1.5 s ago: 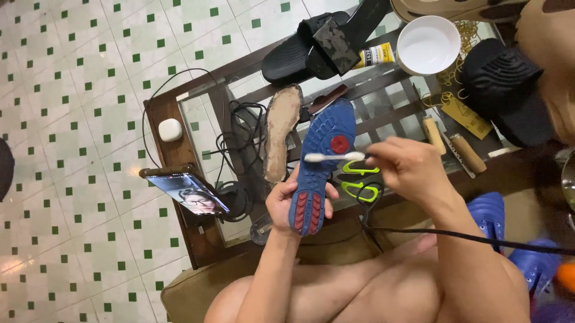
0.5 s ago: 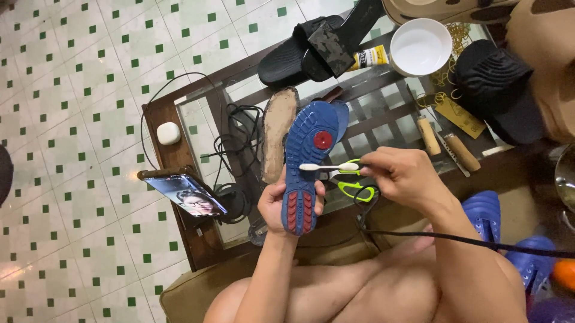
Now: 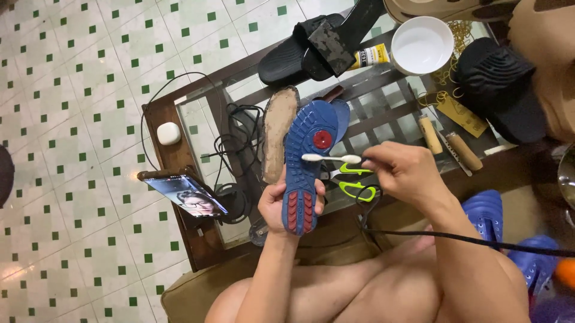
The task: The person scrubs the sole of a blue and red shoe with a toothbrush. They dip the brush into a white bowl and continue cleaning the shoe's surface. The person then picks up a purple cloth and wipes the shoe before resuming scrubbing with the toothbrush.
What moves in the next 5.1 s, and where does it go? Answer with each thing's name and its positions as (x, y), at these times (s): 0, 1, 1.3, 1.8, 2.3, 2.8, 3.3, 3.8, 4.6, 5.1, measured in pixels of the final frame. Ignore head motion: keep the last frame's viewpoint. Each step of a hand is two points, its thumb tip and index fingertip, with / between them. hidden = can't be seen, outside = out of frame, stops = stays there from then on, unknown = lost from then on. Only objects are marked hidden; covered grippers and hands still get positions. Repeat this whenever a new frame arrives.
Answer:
white and blue toothbrush: (350, 159) (351, 166) (354, 166) (350, 157) (349, 179) (351, 161) (348, 169) (341, 181) (353, 166) (354, 169)
left hand: (279, 185)/(294, 151) (277, 184)/(293, 149) (278, 184)/(291, 150) (286, 180)/(303, 151) (287, 179)/(307, 151) (284, 177)/(301, 150) (285, 177)/(303, 148) (280, 175)/(301, 150) (278, 179)/(295, 146) (275, 182)/(289, 148)
right hand: (367, 161)/(364, 161) (368, 164)/(362, 164) (371, 164)/(366, 165) (367, 161)/(360, 162) (374, 180)/(359, 170) (368, 164)/(360, 166) (367, 167)/(359, 168) (361, 178)/(355, 180) (370, 171)/(365, 171) (373, 169)/(367, 169)

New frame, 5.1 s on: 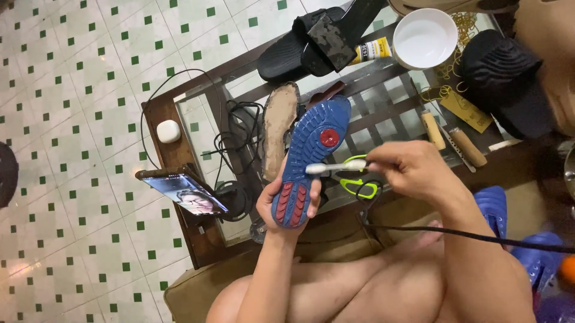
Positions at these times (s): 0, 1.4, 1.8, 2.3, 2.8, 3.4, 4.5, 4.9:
white and blue toothbrush: (356, 165) (361, 151) (340, 167) (351, 153) (342, 168) (337, 169) (338, 156) (339, 154)
left hand: (275, 178)/(290, 144) (272, 181)/(286, 142) (272, 177)/(284, 146) (280, 171)/(299, 144) (289, 175)/(305, 150) (290, 174)/(307, 148) (282, 172)/(295, 150) (278, 178)/(291, 152)
right hand: (375, 165)/(369, 165) (373, 148)/(370, 149) (359, 155)/(353, 156) (361, 150)/(359, 152) (351, 164)/(350, 162) (346, 166)/(343, 164) (351, 159)/(348, 160) (355, 154)/(352, 156)

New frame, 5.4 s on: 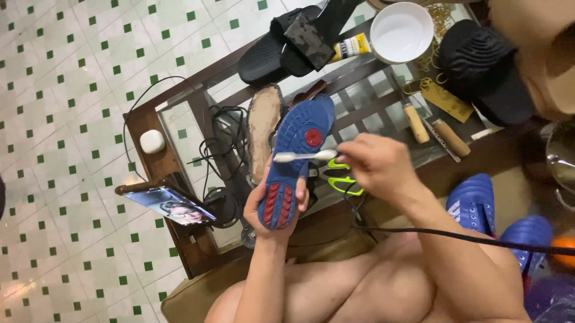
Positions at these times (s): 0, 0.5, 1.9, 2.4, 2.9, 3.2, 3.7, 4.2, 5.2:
blue and red shoe sole: (294, 162) (263, 160) (280, 158) (291, 164) (299, 165) (296, 162) stops
white and blue toothbrush: (325, 155) (399, 100) (336, 142) (326, 174) (331, 162) (323, 174) (326, 170) (321, 175) (322, 183)
left hand: (262, 186)/(276, 151) (238, 190)/(245, 145) (247, 174)/(257, 147) (261, 178)/(279, 148) (267, 180)/(285, 148) (267, 178)/(284, 147) stops
right hand: (344, 149)/(342, 148) (402, 112)/(406, 111) (352, 150)/(352, 154) (342, 162)/(341, 166) (343, 160)/(339, 161) (337, 166)/(335, 169) (338, 163)/(333, 165) (336, 163)/(331, 170) (339, 167)/(334, 172)

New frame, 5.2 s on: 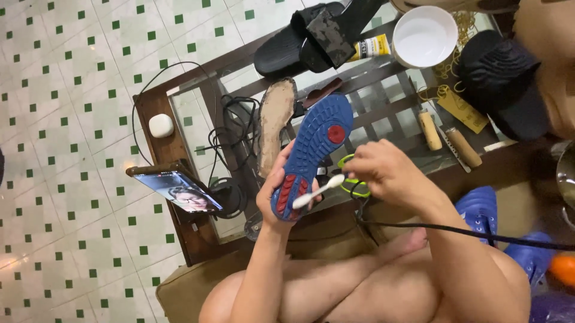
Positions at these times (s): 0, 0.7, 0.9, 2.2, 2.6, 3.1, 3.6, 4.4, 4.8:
blue and red shoe sole: (309, 156) (308, 156) (306, 155) (306, 149) (307, 150) (308, 147) (311, 143) (307, 141) (308, 139)
white and blue toothbrush: (336, 181) (331, 189) (342, 164) (345, 157) (350, 153) (346, 166) (350, 172) (358, 167) (359, 152)
left hand: (279, 170)/(297, 138) (280, 168)/(296, 138) (278, 170)/(293, 137) (278, 165)/(291, 134) (279, 165)/(293, 134) (282, 165)/(295, 135) (293, 164)/(303, 144) stops
right hand: (354, 166)/(349, 171) (341, 175)/(341, 177) (352, 163)/(349, 164) (357, 156)/(355, 158) (362, 154)/(359, 158) (357, 159)/(358, 163) (361, 163)/(363, 168) (374, 156)/(371, 162) (377, 146)/(373, 152)

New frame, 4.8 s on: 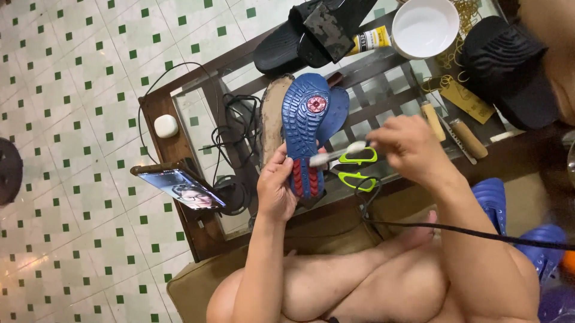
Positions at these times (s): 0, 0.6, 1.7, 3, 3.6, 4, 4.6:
blue and red shoe sole: (304, 135) (307, 138) (312, 135) (305, 151) stops
white and blue toothbrush: (357, 147) (349, 171) (356, 144) (338, 156) (356, 143) (352, 143) (348, 143)
left hand: (288, 159)/(295, 138) (292, 161)/(301, 140) (297, 162)/(304, 142) (263, 157)/(306, 141) (266, 162)/(303, 141) (265, 161)/(302, 140) (268, 165)/(304, 143)
right hand: (374, 141)/(370, 147) (363, 155)/(364, 160) (374, 139)/(368, 145) (355, 146)/(355, 149) (369, 137)/(367, 142) (366, 136)/(364, 142) (362, 139)/(360, 140)

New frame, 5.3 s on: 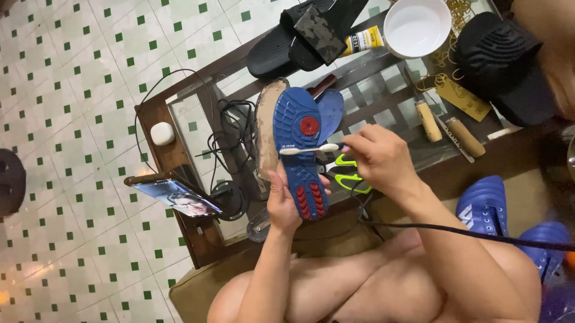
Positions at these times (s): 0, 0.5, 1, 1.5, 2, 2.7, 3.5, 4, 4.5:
white and blue toothbrush: (329, 148) (343, 136) (342, 129) (329, 159) (340, 134) (358, 122) (315, 172) (325, 176) (317, 177)
blue soccer shoe upper: (544, 248) (544, 248) (544, 248) (544, 248) (544, 248) hidden hidden (543, 249) (517, 205)
left hand: (263, 172)/(297, 146) (266, 173)/(296, 145) (263, 174)/(292, 144) (255, 168)/(295, 142) (259, 168)/(297, 141) (273, 153)/(315, 143) (300, 165)/(296, 147) (311, 168)/(306, 148) (303, 169)/(298, 149)
right hand: (350, 142)/(348, 143) (357, 136)/(355, 135) (355, 134)/(352, 134) (343, 153)/(348, 152) (359, 135)/(358, 136) (378, 133)/(370, 123) (472, 165)/(462, 140) (502, 287)/(524, 263) outside/(546, 321)

